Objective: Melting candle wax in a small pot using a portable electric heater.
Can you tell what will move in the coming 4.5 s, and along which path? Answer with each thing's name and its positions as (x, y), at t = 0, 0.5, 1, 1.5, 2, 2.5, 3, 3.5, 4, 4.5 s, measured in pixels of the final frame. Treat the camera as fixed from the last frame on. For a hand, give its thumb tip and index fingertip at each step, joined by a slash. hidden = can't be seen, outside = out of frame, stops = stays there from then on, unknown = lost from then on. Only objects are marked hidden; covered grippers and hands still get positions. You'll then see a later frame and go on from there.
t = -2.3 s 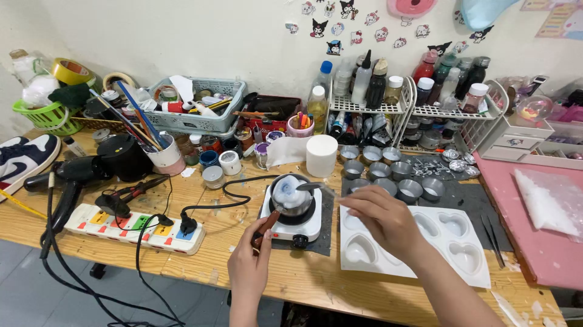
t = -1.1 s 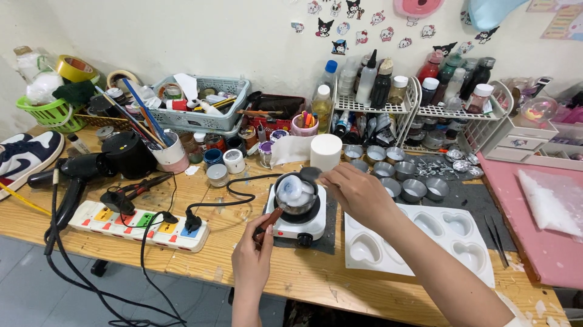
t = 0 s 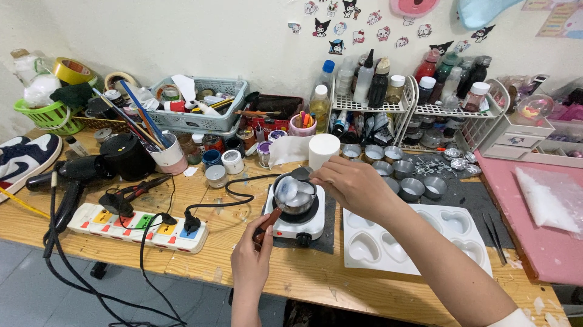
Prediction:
metal spoon: (309, 175) (316, 188) (316, 182) (310, 188) (311, 195) (313, 192) (315, 186) (312, 176) (310, 179) (313, 167)
right hand: (316, 183)/(319, 179) (320, 193)/(326, 189) (323, 184)/(326, 183) (315, 197)/(317, 188) (319, 203)/(320, 197) (322, 200)/(324, 196) (324, 192)/(325, 187) (317, 181)/(321, 176) (317, 182)/(316, 177) (322, 174)/(323, 172)

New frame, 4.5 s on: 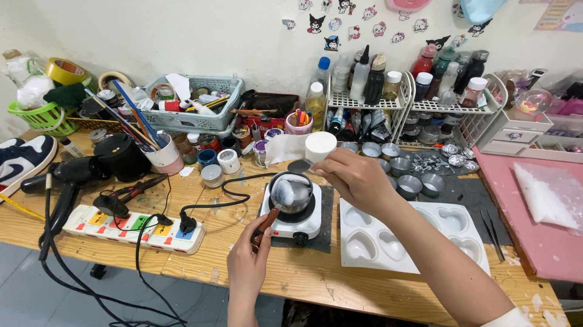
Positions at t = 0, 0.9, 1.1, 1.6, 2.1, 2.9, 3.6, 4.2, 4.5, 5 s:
metal spoon: (308, 167) (299, 184) (297, 178) (291, 177) (298, 185) (282, 161) (290, 171) (291, 176) (288, 188) (287, 191)
right hand: (317, 174)/(318, 172) (306, 193)/(307, 185) (302, 189)/(305, 184) (305, 195)/(300, 186) (303, 191)/(306, 182) (284, 164)/(293, 169) (293, 169)/(295, 163) (318, 185)/(300, 183) (315, 195)/(295, 195) (314, 199)/(294, 197)

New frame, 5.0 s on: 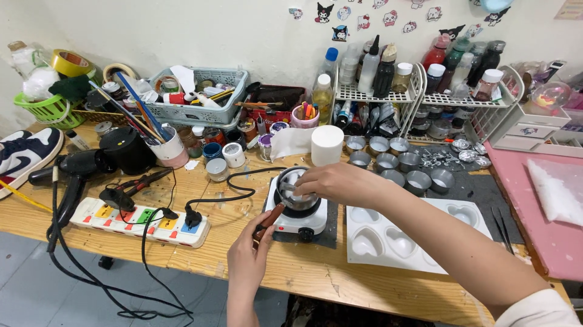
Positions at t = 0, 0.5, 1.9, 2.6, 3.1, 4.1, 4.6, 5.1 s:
metal spoon: (290, 187) (296, 166) (316, 165) (320, 165) (320, 177) (300, 155) (308, 164) (305, 170)
left hand: (273, 229)/(267, 214) (274, 231)/(269, 216) (274, 229)/(268, 214) (272, 230)/(268, 215) (274, 230)/(268, 215) (274, 230)/(269, 215) (259, 220)/(257, 215) (245, 183)/(246, 190)
right hand: (318, 195)/(297, 193) (306, 171)/(302, 165) (324, 163)/(325, 158) (331, 163)/(333, 157) (326, 182)/(329, 175) (299, 159)/(310, 156) (306, 135)/(313, 150) (315, 152)/(315, 159)

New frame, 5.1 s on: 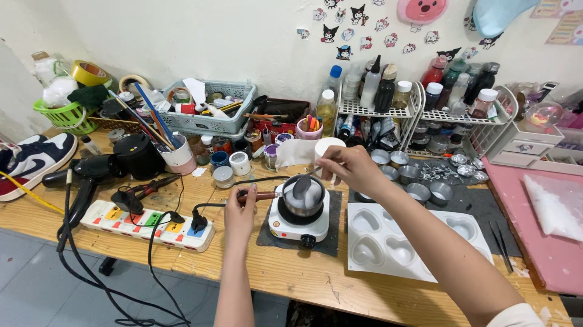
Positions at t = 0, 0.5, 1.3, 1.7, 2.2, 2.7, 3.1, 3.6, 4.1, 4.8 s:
metal spoon: (312, 175) (305, 185) (300, 181) (312, 172) (314, 184) (313, 184) (312, 175) (306, 181) (301, 181) (308, 184)
left hand: (254, 187)/(254, 195) (252, 183)/(248, 188) (253, 183)/(248, 187) (253, 183)/(248, 187) (256, 184)/(249, 189) (255, 190)/(249, 195) (257, 199)/(248, 206) (267, 217)/(260, 222) (280, 223)/(271, 229) (274, 223)/(266, 229)
right hand: (321, 159)/(321, 166) (312, 180)/(319, 179) (313, 175)/(319, 175) (318, 179)/(323, 176) (321, 193)/(324, 188) (321, 180)/(323, 176) (322, 187)/(323, 179) (317, 190)/(315, 181) (305, 188)/(313, 189) (312, 191)/(317, 185)

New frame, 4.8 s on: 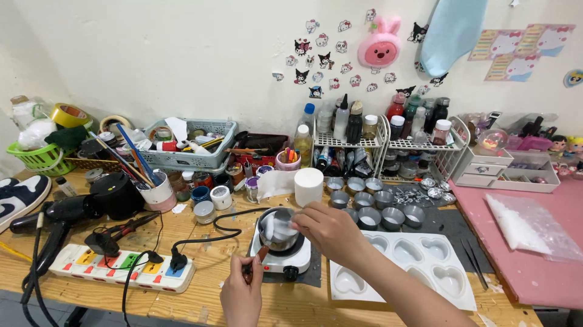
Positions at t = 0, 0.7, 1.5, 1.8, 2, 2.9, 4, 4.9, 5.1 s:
metal spoon: (289, 219) (292, 225) (292, 222) (295, 223) (293, 221) (294, 223) (293, 221) (302, 215) (300, 216)
right hand: (292, 226)/(297, 220) (303, 242)/(300, 232) (305, 240)/(301, 228) (306, 242)/(302, 231) (303, 246)/(301, 233) (311, 237)/(305, 230) (301, 230)/(301, 225) (308, 206)/(310, 210) (312, 208)/(311, 207)

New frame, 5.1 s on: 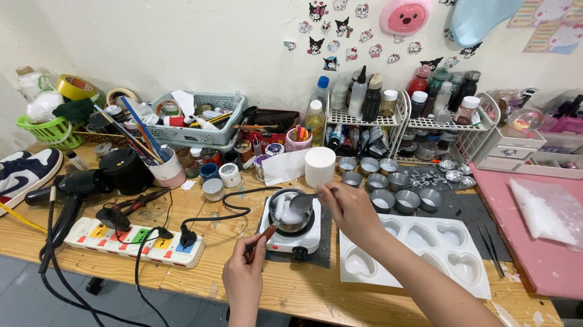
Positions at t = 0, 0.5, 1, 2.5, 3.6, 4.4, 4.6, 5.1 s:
metal spoon: (312, 196) (292, 190) (304, 184) (301, 196) (293, 204) (291, 187) (297, 195) (288, 198)
right hand: (325, 188)/(324, 187) (299, 198)/(298, 192) (320, 181)/(316, 180) (306, 200)/(312, 197) (296, 210)/(301, 205) (286, 184)/(299, 192) (287, 175)/(302, 197) (287, 188)/(289, 192)

